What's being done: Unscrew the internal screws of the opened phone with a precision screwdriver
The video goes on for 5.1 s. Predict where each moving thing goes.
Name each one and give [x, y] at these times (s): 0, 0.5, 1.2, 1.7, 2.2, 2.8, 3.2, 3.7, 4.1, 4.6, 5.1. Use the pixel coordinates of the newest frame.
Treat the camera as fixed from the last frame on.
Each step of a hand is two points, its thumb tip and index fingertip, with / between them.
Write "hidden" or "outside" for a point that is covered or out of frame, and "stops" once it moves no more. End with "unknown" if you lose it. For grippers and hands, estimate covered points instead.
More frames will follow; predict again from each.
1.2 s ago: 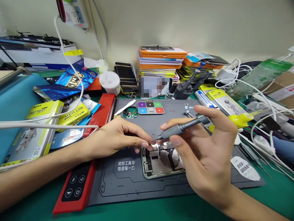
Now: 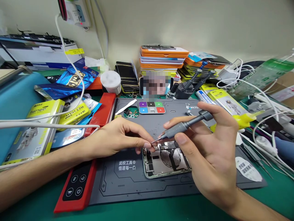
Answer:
gray precision screwdriver: hidden hidden hidden hidden hidden [156, 142] [154, 143] [151, 146] [164, 146] [177, 155] [193, 135]
left hand: [152, 146]/[157, 148] [153, 143]/[158, 147] [154, 145]/[158, 145] [154, 146]/[160, 146] [154, 146]/[160, 145] [151, 127]/[154, 134] [152, 130]/[154, 138] [151, 131]/[154, 138] [153, 130]/[154, 139] [155, 132]/[154, 141] [152, 132]/[153, 138]
right hand: [179, 134]/[199, 107] [180, 134]/[200, 107] [177, 131]/[195, 106] [177, 127]/[190, 102] [181, 125]/[190, 101] [163, 152]/[165, 125] [162, 153]/[159, 127] [165, 152]/[152, 133] [175, 149]/[154, 133] [175, 156]/[152, 142] [162, 161]/[146, 146]

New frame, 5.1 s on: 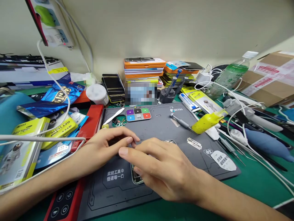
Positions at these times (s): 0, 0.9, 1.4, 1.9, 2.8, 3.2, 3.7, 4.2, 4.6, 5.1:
opened smartphone: [149, 165] [157, 160] [151, 157] [145, 155] [143, 149] [142, 149] [140, 145] stops
gray precision screwdriver: [154, 138] [173, 119] [178, 127] stops
gray precision screwdriver: [181, 122] [177, 117] [175, 115] [180, 109] [165, 117] [166, 120] [156, 129] [153, 131] [151, 134] [152, 132]
left hand: [134, 138]/[137, 143] [136, 176]/[152, 150] [133, 167]/[150, 145] [132, 163]/[146, 140] [131, 159]/[154, 158] [130, 158]/[156, 154] [131, 156]/[154, 150] stops
right hand: [141, 163]/[122, 153] [175, 121]/[165, 115] [177, 119]/[178, 118] [175, 108]/[170, 93] [162, 119]/[159, 101] [163, 122]/[166, 98] [152, 133]/[150, 115] [151, 135]/[146, 117] [150, 140]/[143, 125] [151, 137]/[145, 121]

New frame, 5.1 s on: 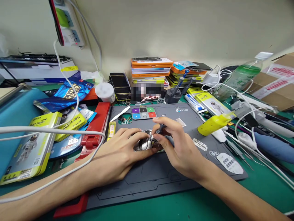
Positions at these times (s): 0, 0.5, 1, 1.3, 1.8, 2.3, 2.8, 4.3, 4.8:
gray precision screwdriver: [159, 130] [159, 130] [159, 130] [159, 134] [156, 132] [159, 133] [168, 125] [163, 131] [161, 132]
left hand: [136, 153]/[159, 149] [136, 152]/[159, 150] [138, 153]/[158, 149] [140, 154]/[157, 150] [140, 155]/[158, 150] [144, 150]/[144, 146] [143, 147]/[137, 152] [137, 143]/[127, 154] [138, 142]/[127, 154]
right hand: [158, 136]/[153, 120] [158, 135]/[153, 120] [157, 136]/[153, 121] [152, 139]/[151, 125] [160, 138]/[149, 121] [156, 139]/[156, 117] [165, 130]/[163, 113] [163, 132]/[155, 118] [156, 135]/[154, 122]

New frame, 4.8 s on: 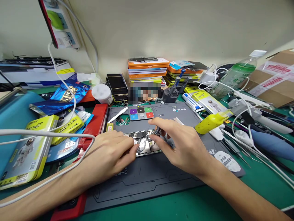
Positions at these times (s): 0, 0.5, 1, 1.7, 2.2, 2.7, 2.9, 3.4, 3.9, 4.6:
gray precision screwdriver: [158, 132] [158, 135] [165, 125] [157, 130] [157, 129] [158, 130] [159, 131] [156, 132] [155, 134] [157, 128]
left hand: [135, 143]/[124, 155] [134, 142]/[124, 155] [135, 143]/[126, 154] [135, 145]/[127, 154] [136, 145]/[127, 154] [136, 144]/[127, 154] [136, 144]/[127, 154] [136, 144]/[127, 153] [137, 147]/[140, 148] [136, 145]/[135, 149]
right hand: [153, 135]/[150, 122] [163, 140]/[150, 125] [161, 126]/[168, 104] [153, 134]/[152, 116] [154, 134]/[151, 117] [153, 134]/[154, 118] [152, 135]/[153, 121] [159, 134]/[148, 117] [154, 139]/[152, 120] [156, 132]/[150, 115]

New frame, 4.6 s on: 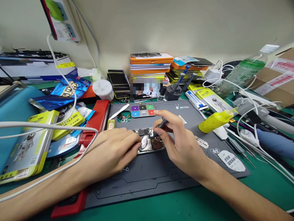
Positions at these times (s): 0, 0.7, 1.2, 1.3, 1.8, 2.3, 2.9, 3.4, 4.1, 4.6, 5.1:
gray precision screwdriver: [160, 126] [157, 129] [157, 128] [157, 129] [160, 131] [169, 125] [168, 121] [167, 122] [166, 122] [166, 123] [163, 125]
right hand: [158, 129]/[154, 112] [158, 135]/[148, 116] [159, 132]/[149, 112] [159, 133]/[150, 111] [157, 137]/[156, 114] [163, 131]/[168, 107] [165, 123]/[166, 105] [164, 125]/[162, 106] [163, 124]/[159, 108] [163, 125]/[158, 110] [160, 127]/[154, 112]

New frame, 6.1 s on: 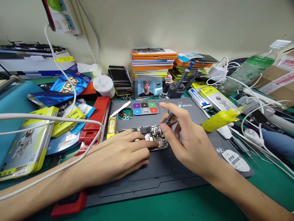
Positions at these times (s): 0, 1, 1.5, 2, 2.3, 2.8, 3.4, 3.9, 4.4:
gray precision screwdriver: [168, 121] [165, 124] [160, 126] [159, 128] [159, 130] [159, 130] [160, 128] [163, 124] [167, 121]
left hand: [148, 159]/[142, 161] [147, 160]/[142, 161] [148, 160]/[141, 161] [150, 160]/[144, 159] [146, 147]/[143, 148] [145, 145]/[142, 146] [143, 145]/[143, 145] [141, 141]/[143, 141] [139, 141]/[142, 139]
right hand: [164, 124]/[161, 104] [163, 127]/[160, 107] [166, 126]/[155, 106] [166, 127]/[155, 108] [164, 128]/[153, 110] [167, 128]/[153, 111] [162, 131]/[150, 113] [163, 127]/[165, 109] [168, 120]/[169, 104]

